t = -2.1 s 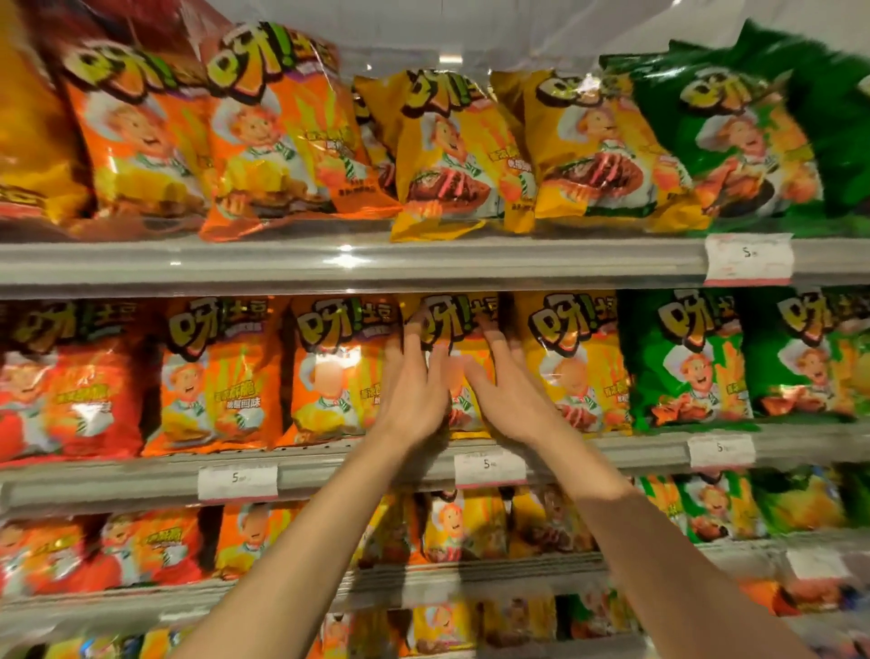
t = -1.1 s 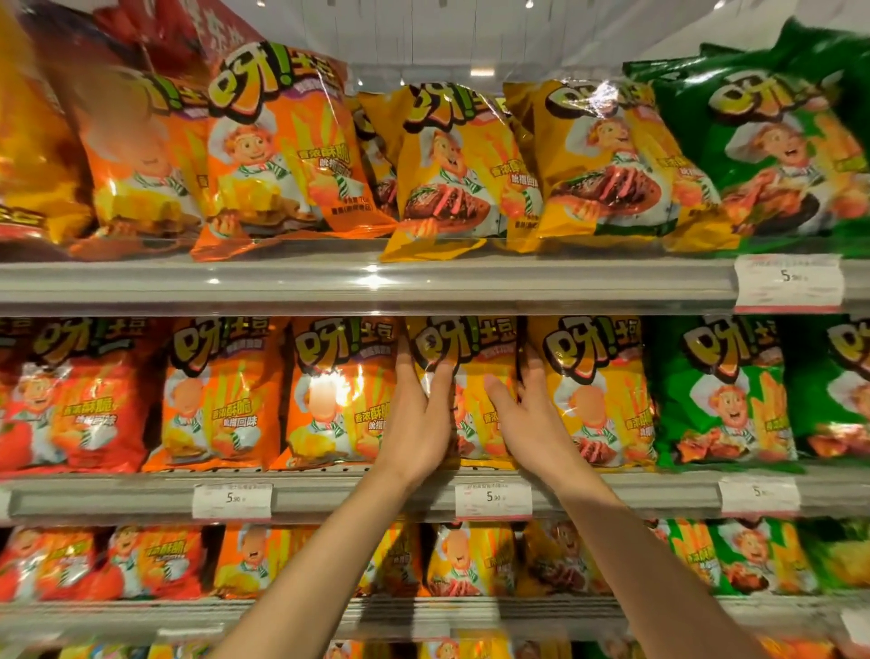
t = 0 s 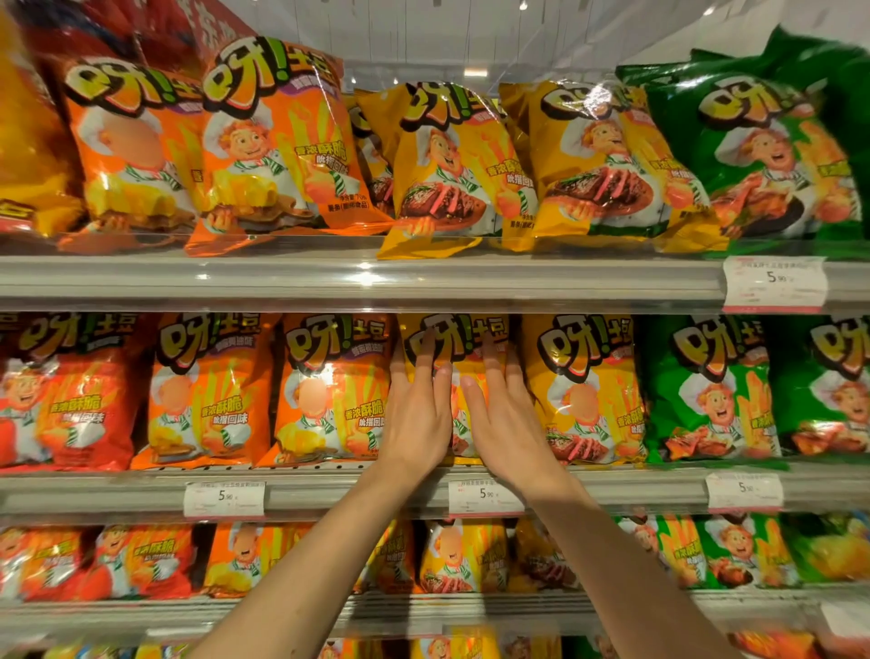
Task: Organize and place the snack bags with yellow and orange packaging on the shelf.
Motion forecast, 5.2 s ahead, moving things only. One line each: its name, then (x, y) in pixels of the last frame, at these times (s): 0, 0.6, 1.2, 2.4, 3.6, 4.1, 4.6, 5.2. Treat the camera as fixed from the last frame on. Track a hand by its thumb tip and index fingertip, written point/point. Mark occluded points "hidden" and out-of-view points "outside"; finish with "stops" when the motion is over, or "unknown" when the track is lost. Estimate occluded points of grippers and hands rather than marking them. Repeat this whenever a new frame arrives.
orange potato snack bag: (334, 389) (334, 389) (334, 389) (347, 386) (338, 388) (308, 388) stops
left hand: (443, 377)/(447, 376) (408, 430)/(401, 392) (272, 491)/(283, 469) (309, 350)/(311, 345) (305, 366)/(298, 336) (207, 468)/(225, 443) (113, 542)/(135, 527) (102, 420)/(127, 394)
right hand: (475, 382)/(479, 355) (494, 439)/(501, 396) (441, 525)/(433, 509) (361, 352)/(379, 325) (345, 360)/(359, 337) (333, 478)/(326, 463) (238, 562)/(243, 538) (242, 432)/(245, 413)

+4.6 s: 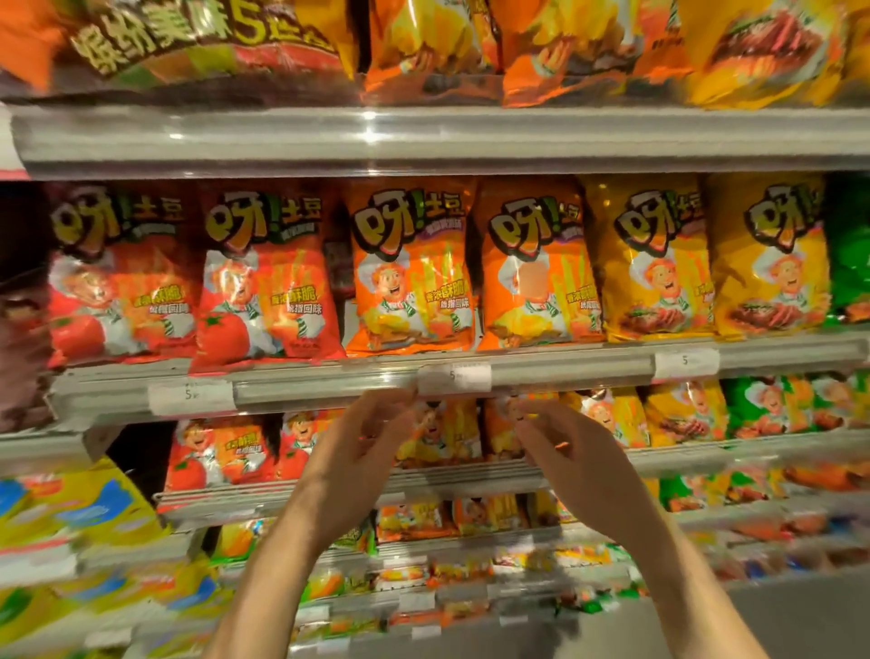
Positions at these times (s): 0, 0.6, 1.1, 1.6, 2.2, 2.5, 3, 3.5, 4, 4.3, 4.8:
left hand: (409, 415)/(419, 403) (387, 303)/(386, 279) (389, 237)/(347, 223) (381, 238)/(343, 212) (380, 222)/(349, 215) (379, 223)/(346, 201) (387, 225)/(368, 194) (388, 231)/(360, 201) (388, 228)/(370, 198) (379, 236)/(360, 200) (393, 268)/(371, 232)
right hand: (520, 426)/(508, 408) (513, 311)/(504, 293) (431, 226)/(460, 228) (446, 230)/(458, 234) (452, 223)/(467, 221) (452, 234)/(459, 242) (438, 232)/(469, 205) (428, 232)/(456, 196) (436, 241)/(444, 216) (444, 238)/(459, 202) (443, 282)/(453, 233)

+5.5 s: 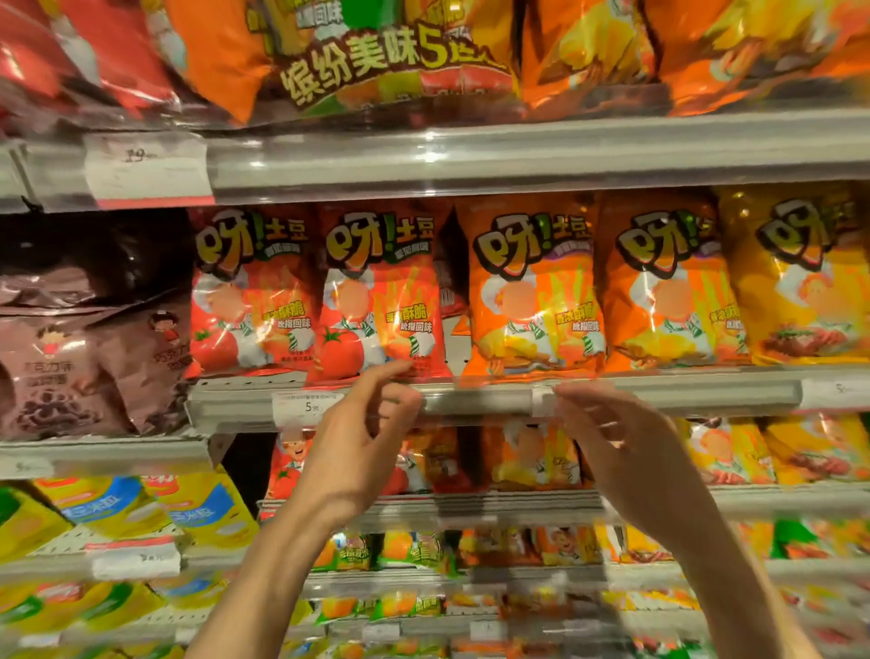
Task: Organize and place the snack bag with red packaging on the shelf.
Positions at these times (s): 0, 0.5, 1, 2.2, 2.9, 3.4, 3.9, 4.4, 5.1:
red tomato snack bag: (382, 292) (382, 292) (399, 298) (394, 299) (391, 306) (387, 297) stops
red tomato snack bag: (253, 291) (253, 291) (253, 291) (253, 291) (253, 291) (253, 291) (253, 291) (251, 300) (276, 305)
left hand: (419, 394)/(413, 363) (330, 330)/(323, 285) (366, 260)/(349, 217) (354, 259)/(332, 226) (358, 266)/(337, 226) (317, 399)/(323, 368) (196, 378)/(204, 353) (202, 287)/(188, 243) (235, 278)/(222, 264)
right hand: (564, 406)/(549, 396) (425, 335)/(432, 312) (415, 274)/(436, 226) (417, 252)/(455, 224) (407, 273)/(427, 235) (450, 400)/(444, 406) (317, 400)/(309, 402) (252, 294)/(287, 257) (265, 263)/(325, 253)

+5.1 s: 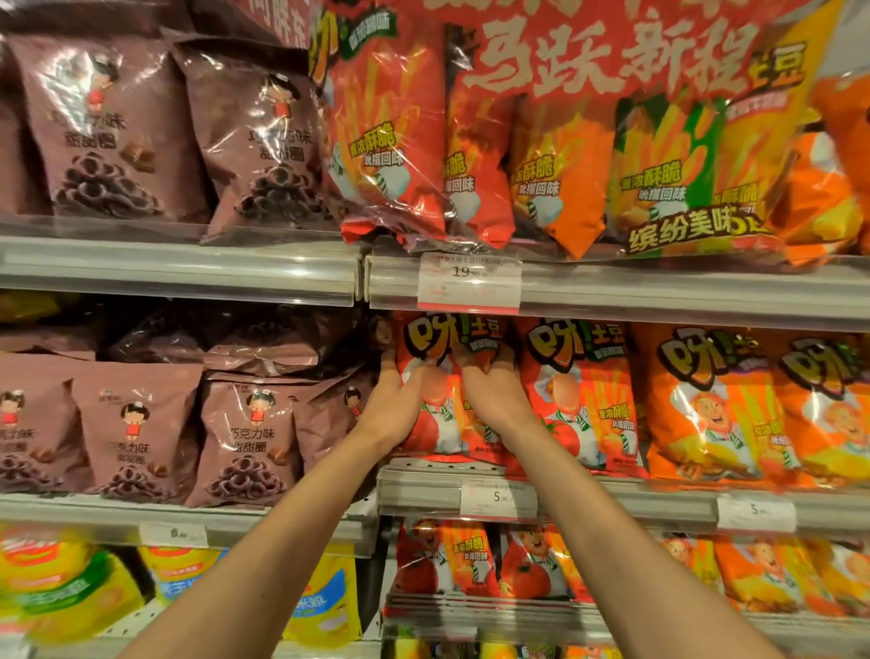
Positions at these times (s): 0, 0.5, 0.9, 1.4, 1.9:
left hand: (426, 361)/(397, 345) (418, 351)/(387, 327) (411, 359)/(414, 329) (419, 367)/(408, 332) (429, 393)/(415, 354)
right hand: (461, 351)/(495, 344) (459, 348)/(513, 326) (476, 373)/(464, 378) (474, 404)/(459, 395) (492, 407)/(495, 366)

